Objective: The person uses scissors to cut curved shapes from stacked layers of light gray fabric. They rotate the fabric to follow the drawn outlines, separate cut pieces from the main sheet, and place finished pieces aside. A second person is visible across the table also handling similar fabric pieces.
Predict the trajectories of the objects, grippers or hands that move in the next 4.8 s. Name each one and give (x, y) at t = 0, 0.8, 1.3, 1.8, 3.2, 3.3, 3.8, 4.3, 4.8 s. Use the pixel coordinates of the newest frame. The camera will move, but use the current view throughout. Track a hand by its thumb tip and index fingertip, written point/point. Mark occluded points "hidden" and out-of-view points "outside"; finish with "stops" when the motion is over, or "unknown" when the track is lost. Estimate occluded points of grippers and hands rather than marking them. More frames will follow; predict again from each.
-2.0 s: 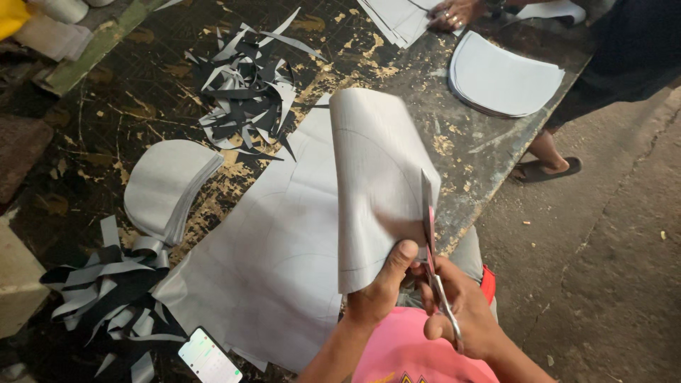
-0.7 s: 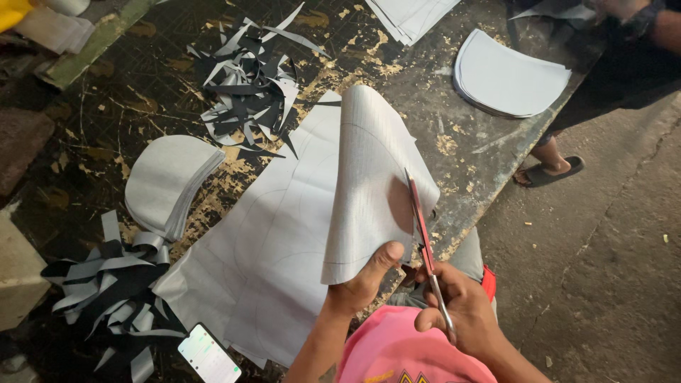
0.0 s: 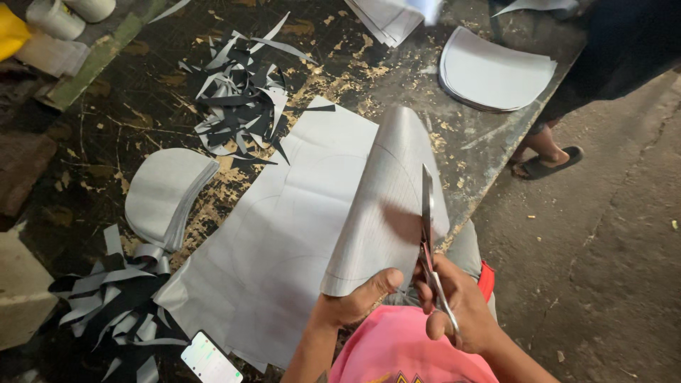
large metal scissors: (430, 261) (423, 254) (430, 258) (430, 259) (426, 243) (422, 243) (406, 241) (406, 244) (410, 245)
light gray fabric piece with curved outline: (385, 207) (376, 207) (354, 210) (335, 218) (324, 236) (320, 235) (306, 243) (306, 246) (309, 250)
left hand: (397, 274)/(397, 271) (368, 270)/(362, 236) (335, 257)/(332, 229) (334, 275)/(326, 238) (310, 274)/(303, 247) (307, 276)/(299, 248) (298, 286)/(294, 256) (304, 293)/(297, 255) (307, 300)/(297, 256)
right hand: (433, 328)/(412, 272) (412, 322)/(411, 276) (429, 327)/(416, 275) (429, 326)/(414, 271) (435, 297)/(429, 266) (430, 296)/(424, 265) (418, 297)/(409, 263) stops

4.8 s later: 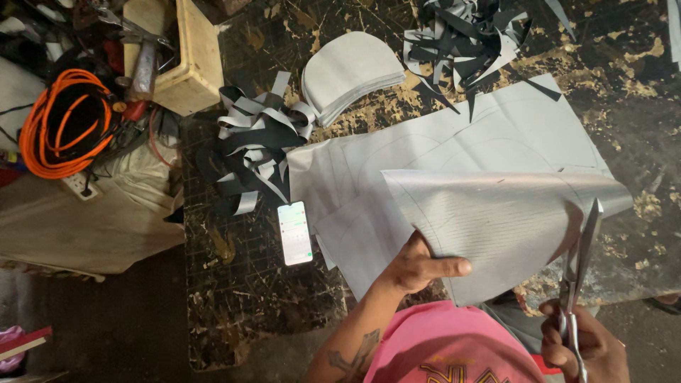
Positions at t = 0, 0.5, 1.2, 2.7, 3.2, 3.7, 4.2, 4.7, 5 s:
large metal scissors: (569, 295) (578, 302) (580, 297) (580, 302) (579, 298) (574, 299) (580, 303) (559, 298) (553, 308)
light gray fabric piece with curved outline: (498, 229) (483, 230) (485, 211) (501, 204) (497, 201) (486, 206) (483, 226) (471, 222) (486, 200)
left hand: (466, 269)/(474, 223) (470, 276)/(475, 226) (462, 261)/(469, 218) (451, 258)/(456, 214) (447, 253)/(452, 212) (438, 258)/(449, 208) (433, 271)/(445, 225) (416, 264)/(427, 212) (440, 224)/(452, 179)
right hand: (546, 347)/(545, 311) (560, 353)/(551, 315) (547, 366)/(550, 310) (562, 380)/(547, 299) (527, 354)/(547, 305) (547, 372)/(543, 310) (551, 375)/(546, 309) (516, 353)/(537, 313) (522, 366)/(536, 317)

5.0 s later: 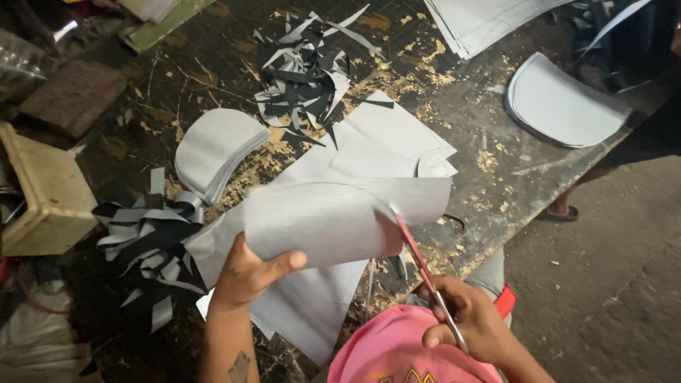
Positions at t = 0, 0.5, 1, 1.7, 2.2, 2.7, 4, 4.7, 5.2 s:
light gray fabric piece with curved outline: (330, 221) (340, 237) (332, 228) (317, 197) (352, 230) (337, 224) (349, 249) (342, 252) (343, 271)
left hand: (299, 259)/(299, 216) (309, 259)/(310, 214) (298, 252)/(296, 204) (280, 221)/(284, 192) (312, 239)/(324, 202) (298, 240)/(312, 178) (350, 215)/(309, 212) (345, 212)/(325, 210) (365, 231)/(357, 226)
right hand: (424, 341)/(423, 292) (430, 350)/(418, 290) (423, 347)/(418, 296) (419, 351)/(421, 304) (426, 351)/(418, 289) (438, 355)/(421, 294) (439, 364)/(420, 297) (421, 356)/(424, 304) (438, 361)/(421, 297)

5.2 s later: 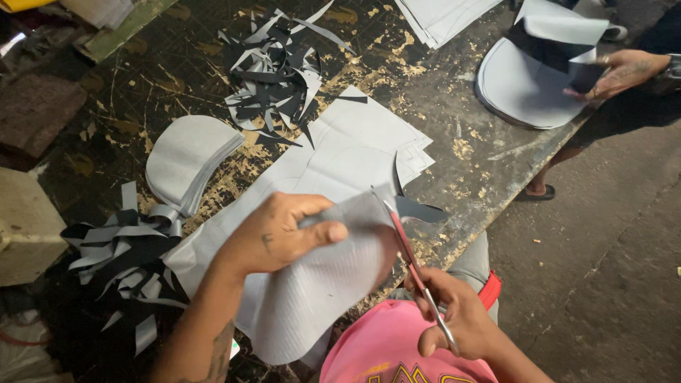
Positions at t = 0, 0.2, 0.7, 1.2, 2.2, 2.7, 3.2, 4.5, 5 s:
large metal scissors: (415, 270) (422, 272) (418, 269) (413, 271) (445, 268) (417, 282) (421, 282) (427, 274) (435, 277)
light gray fabric piece with curved outline: (325, 271) (335, 278) (332, 279) (320, 280) (303, 229) (335, 219) (335, 219) (340, 218) (340, 221)
left hand: (343, 230)/(337, 224) (354, 236)/(346, 229) (351, 230)/(346, 229) (345, 233)/(326, 237) (301, 268)/(318, 263) (357, 241)/(362, 234) (373, 237)/(380, 236) (316, 230)/(320, 228) (328, 243)/(331, 226)
right hand: (427, 351)/(409, 287) (424, 355)/(410, 280) (419, 347)/(412, 285) (405, 342)/(412, 296) (434, 322)/(436, 291) (423, 341)/(414, 300) (424, 343)/(415, 294) (425, 336)/(424, 296) (438, 337)/(426, 287)

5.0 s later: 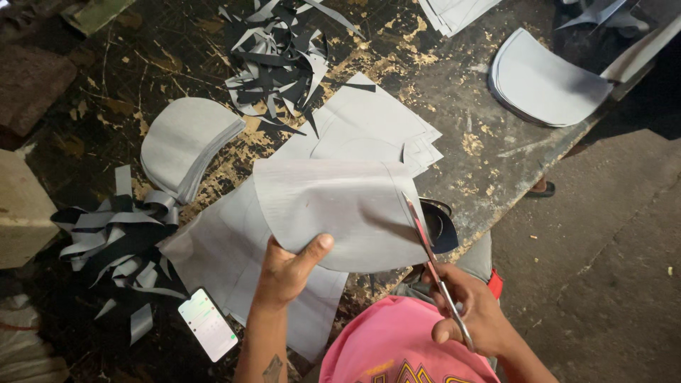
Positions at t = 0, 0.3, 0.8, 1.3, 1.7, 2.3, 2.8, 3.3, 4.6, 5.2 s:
large metal scissors: (435, 271) (433, 270) (431, 267) (429, 265) (429, 263) (435, 278) (433, 268) (435, 266) (446, 259) (447, 261)
light gray fabric piece with curved outline: (340, 213) (343, 216) (342, 216) (343, 217) (345, 219) (353, 229) (354, 233) (357, 228) (381, 244) (396, 254)
left hand: (328, 237)/(330, 217) (332, 240)/(339, 229) (331, 243)/(334, 227) (335, 247)/(335, 227) (336, 252)/(336, 227) (328, 258)/(330, 229) (329, 257)/(332, 232) (339, 263)/(343, 244) (372, 291)/(373, 273) (382, 305)/(382, 290)
right hand: (438, 335)/(425, 280) (438, 336)/(422, 283) (431, 330)/(424, 284) (424, 327)/(425, 287) (424, 327)/(424, 288) (439, 348)/(427, 281) (437, 336)/(423, 277) (431, 333)/(423, 277) (434, 321)/(422, 270) (429, 311)/(425, 265)

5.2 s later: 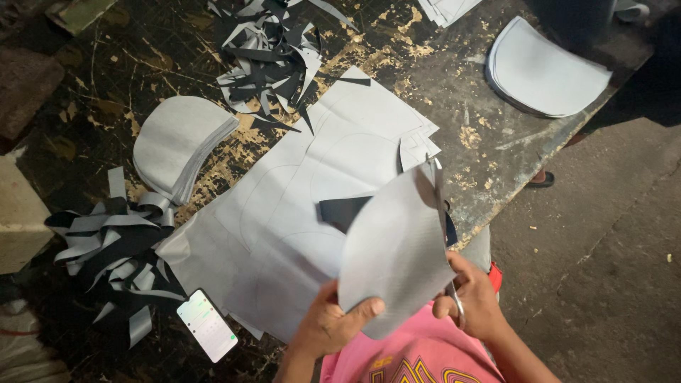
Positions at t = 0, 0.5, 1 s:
right hand: (430, 307)/(425, 259) (429, 301)/(424, 260) (423, 293)/(423, 267)

